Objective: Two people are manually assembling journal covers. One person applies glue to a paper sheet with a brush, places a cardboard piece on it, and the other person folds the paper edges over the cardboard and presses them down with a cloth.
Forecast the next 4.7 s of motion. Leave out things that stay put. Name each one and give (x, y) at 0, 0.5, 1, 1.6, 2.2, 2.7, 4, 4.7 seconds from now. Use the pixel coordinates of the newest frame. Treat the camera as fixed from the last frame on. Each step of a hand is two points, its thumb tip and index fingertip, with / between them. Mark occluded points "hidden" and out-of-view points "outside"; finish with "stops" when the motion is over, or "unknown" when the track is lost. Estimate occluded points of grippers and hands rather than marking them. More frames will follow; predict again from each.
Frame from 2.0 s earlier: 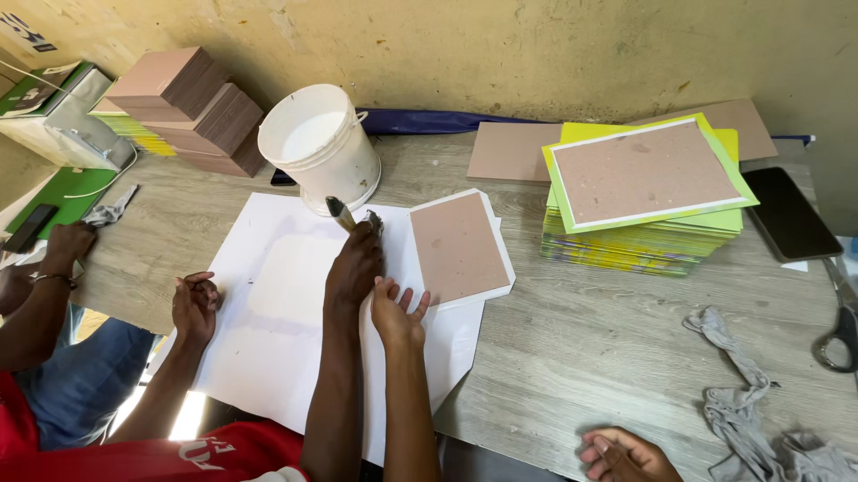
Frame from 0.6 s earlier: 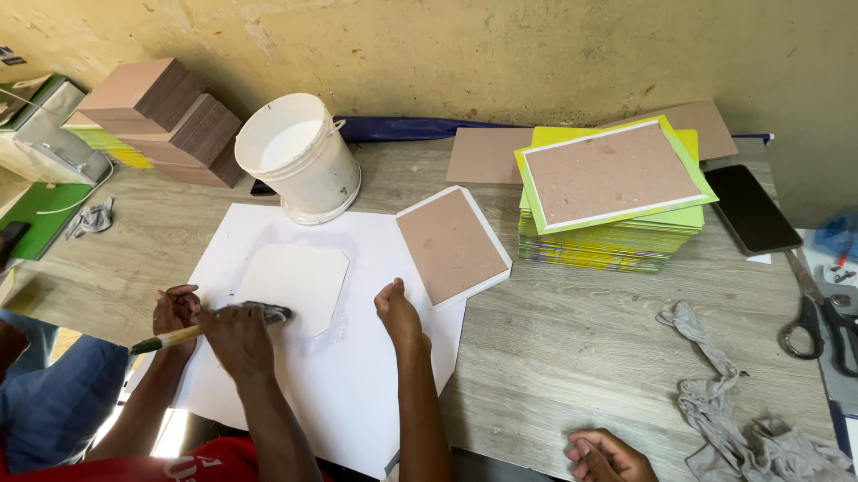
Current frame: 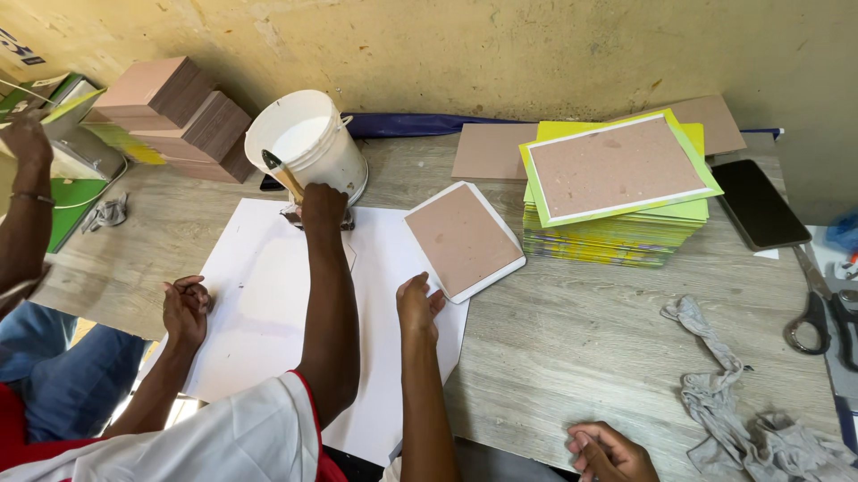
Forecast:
green and yellow journal cover with cardboard backing: (464, 241) (444, 270) (579, 436) (573, 396) (564, 396) (560, 400) (573, 393) (575, 407)
long grey cloth: (717, 399) (717, 399) (717, 399) (717, 399) (685, 317) (643, 299) (637, 307) (756, 345)
left hand: (159, 279)/(203, 276) (142, 125)/(124, 115) (355, 225)/(352, 221) (558, 356)/(568, 332) (591, 390)/(609, 375) (590, 393)/(591, 360) (572, 373)/(556, 355) (561, 377)/(552, 353)
right hand: (580, 441)/(567, 443) (471, 375)/(464, 358) (610, 420)/(606, 368) (607, 389)/(629, 361) (650, 377)/(634, 361) (628, 383)/(631, 392) (651, 397)/(650, 406) (576, 355)/(588, 372)

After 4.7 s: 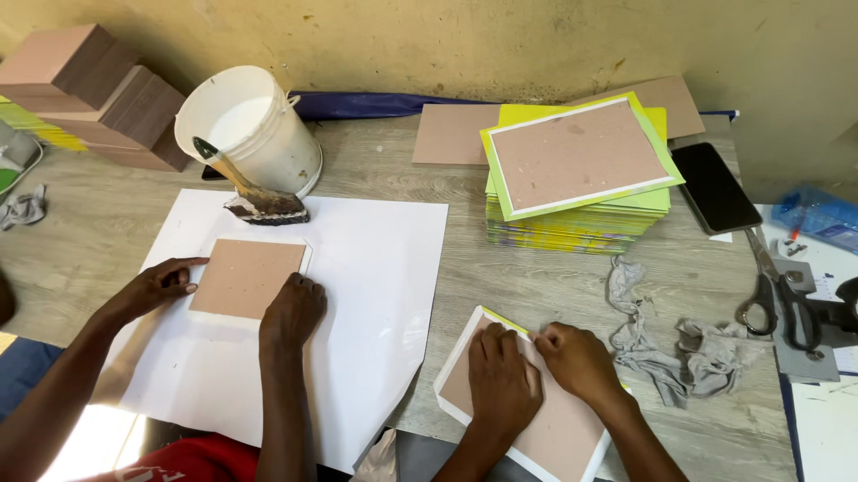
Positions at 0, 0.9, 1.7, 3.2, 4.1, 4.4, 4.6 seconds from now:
green and yellow journal cover with cardboard backing: (536, 399) (549, 420) (567, 397) (562, 395) (568, 408) (586, 432) (612, 448)
long grey cloth: (668, 355) (668, 355) (668, 355) (589, 319) (726, 328) stops
left hand: (522, 368)/(514, 344) (520, 384)/(540, 377) (571, 380)/(592, 346) (547, 364)/(547, 346) (519, 367)/(515, 330) (535, 350)/(535, 360) (549, 364)/(548, 379)
right hand: (538, 343)/(549, 359) (572, 385)/(576, 351) (647, 391)/(667, 363) (602, 372)/(599, 374) (532, 331)/(562, 351) (553, 363)/(535, 360) (566, 378)/(545, 376)

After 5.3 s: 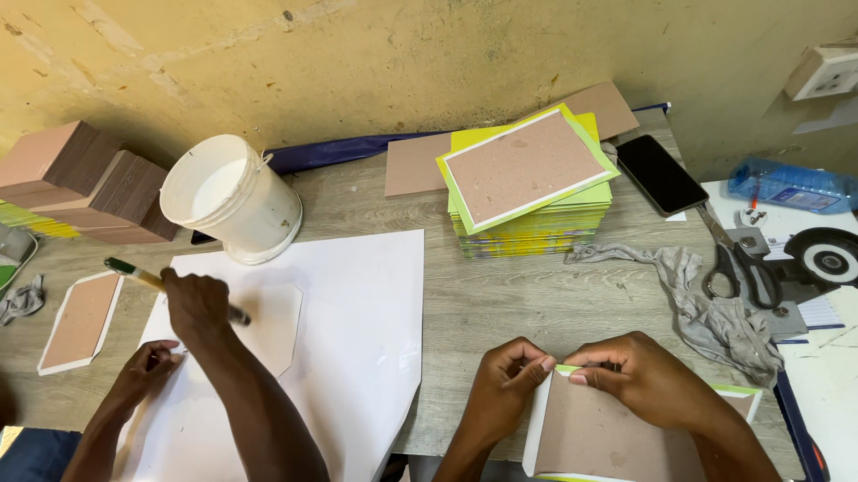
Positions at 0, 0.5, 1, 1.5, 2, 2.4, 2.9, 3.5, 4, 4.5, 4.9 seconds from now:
green and yellow journal cover with cardboard backing: (623, 435) (625, 435) (584, 366) (563, 422) (526, 447) (519, 431) (512, 425) (529, 382) (534, 405) (541, 388) (541, 384)
left hand: (554, 366)/(549, 382) (570, 382)/(574, 373) (511, 355)/(526, 358) (574, 392)/(564, 398) (566, 388)/(555, 401) (543, 360)/(542, 382) (523, 362)/(508, 373) (477, 319)/(481, 331) (484, 331)/(496, 337) (539, 335)/(519, 306) (552, 348)/(553, 308)
right hand: (571, 379)/(555, 385) (571, 389)/(580, 406) (645, 304)/(637, 302) (574, 382)/(569, 390) (579, 391)/(580, 391) (557, 386)/(548, 369) (543, 355)/(533, 343) (608, 319)/(585, 329) (591, 344)/(578, 338) (575, 347)/(581, 318) (571, 367)/(575, 332)

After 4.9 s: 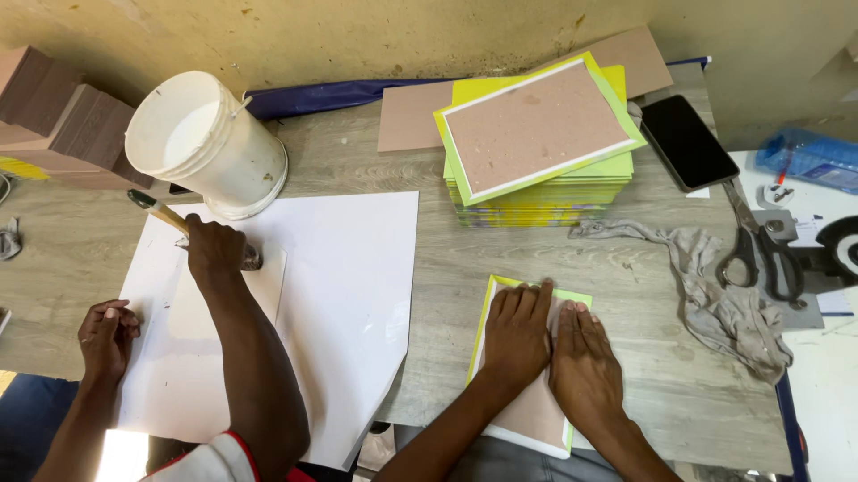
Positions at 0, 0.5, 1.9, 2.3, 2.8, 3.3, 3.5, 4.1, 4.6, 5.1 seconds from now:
green and yellow journal cover with cardboard backing: (530, 368) (507, 384) (512, 385) (507, 387) outside outside outside outside (522, 457) (547, 443)
long grey cloth: (705, 288) (663, 260) (633, 294) (660, 309) stops
left hand: (544, 333)/(550, 291) (522, 358)/(543, 325) (452, 375)/(465, 348) (442, 418)/(451, 399) (558, 478)/(572, 430) (566, 457)/(563, 455) (577, 454)/(571, 461) (561, 425)/(576, 443) (488, 385)/(466, 408) (479, 356)/(486, 387)
right hand: (562, 352)/(570, 316) (652, 329)/(647, 320) (700, 342)/(717, 315) (549, 455)/(546, 454) (588, 459)/(575, 444) (571, 447)/(571, 464) (603, 452)/(603, 459) (576, 458)/(562, 431) (633, 462)/(623, 418) (622, 411)/(607, 385)

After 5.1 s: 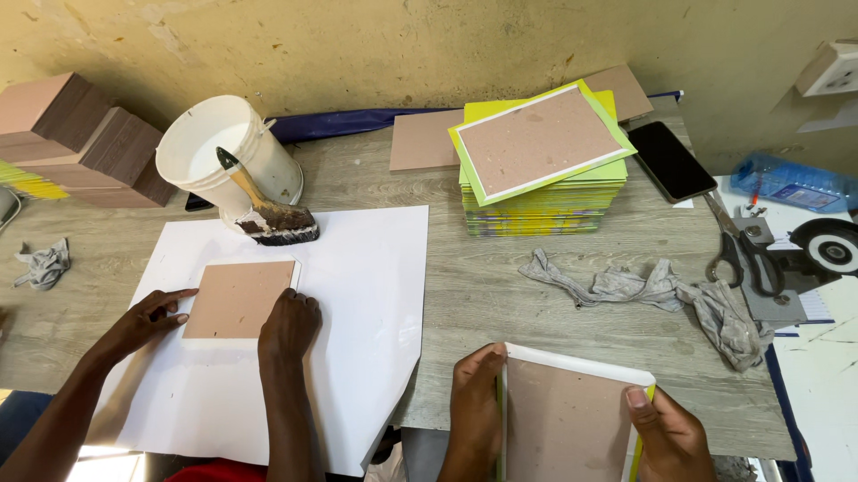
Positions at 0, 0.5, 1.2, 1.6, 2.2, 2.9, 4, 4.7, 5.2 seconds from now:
green and yellow journal cover with cardboard backing: (568, 426) (594, 467) (600, 473) (603, 476) (615, 450) (556, 443) (570, 404) (575, 394) (569, 400)
long grey cloth: (660, 288) (660, 288) (660, 288) (660, 288) (660, 288) (660, 288) (660, 288) (627, 307) (651, 348)
left hand: (503, 341)/(510, 369) (588, 424)/(593, 438) (601, 431)/(595, 434) (602, 416)/(587, 432) (516, 366)/(568, 389) (506, 379)/(497, 412) (564, 360)/(567, 320) (543, 368)/(557, 353) (534, 356)/(553, 347)
right hand: (636, 397)/(619, 377) (589, 440)/(593, 456) (600, 432)/(597, 455) (597, 434)/(598, 457) (644, 396)/(638, 413) (618, 400)/(597, 394) (581, 366)/(583, 344) (598, 339)/(600, 346) (647, 359)/(638, 369)

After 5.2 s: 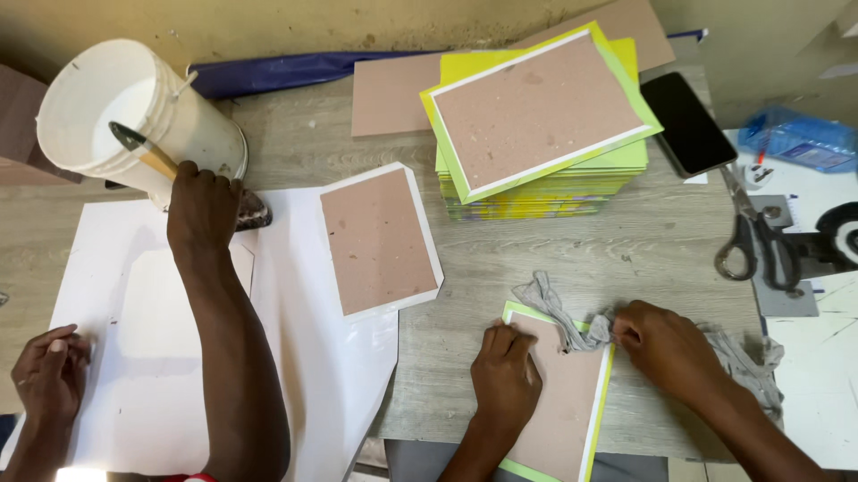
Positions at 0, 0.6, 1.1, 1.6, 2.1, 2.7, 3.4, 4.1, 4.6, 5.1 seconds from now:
green and yellow journal cover with cardboard backing: (552, 395) (556, 392) (559, 415) (545, 405) (547, 403) (656, 26) (562, 105) stops
long grey cloth: (643, 337) (702, 313) stops
cardboard cover with white paper flaps: (379, 241) (379, 241) (379, 241) (379, 241) (379, 241) (379, 241) (379, 241) (397, 235) (392, 283) (530, 380)
left hand: (516, 348)/(537, 340) (501, 351)/(509, 322) (504, 335)/(529, 353) (497, 354)/(475, 398) (493, 365)/(480, 401) (65, 348)/(80, 340) (13, 341)/(41, 328) outside/(24, 333) outside/(18, 337) (478, 358)/(497, 341)
right hand: (636, 344)/(627, 355) (641, 361)/(624, 352) (608, 368)/(581, 381) (593, 350)/(587, 373) (605, 361)/(582, 364) (534, 228)/(543, 180) (561, 329)/(553, 321) (566, 334)/(559, 319) (584, 280)/(603, 248) (571, 406)/(554, 357)

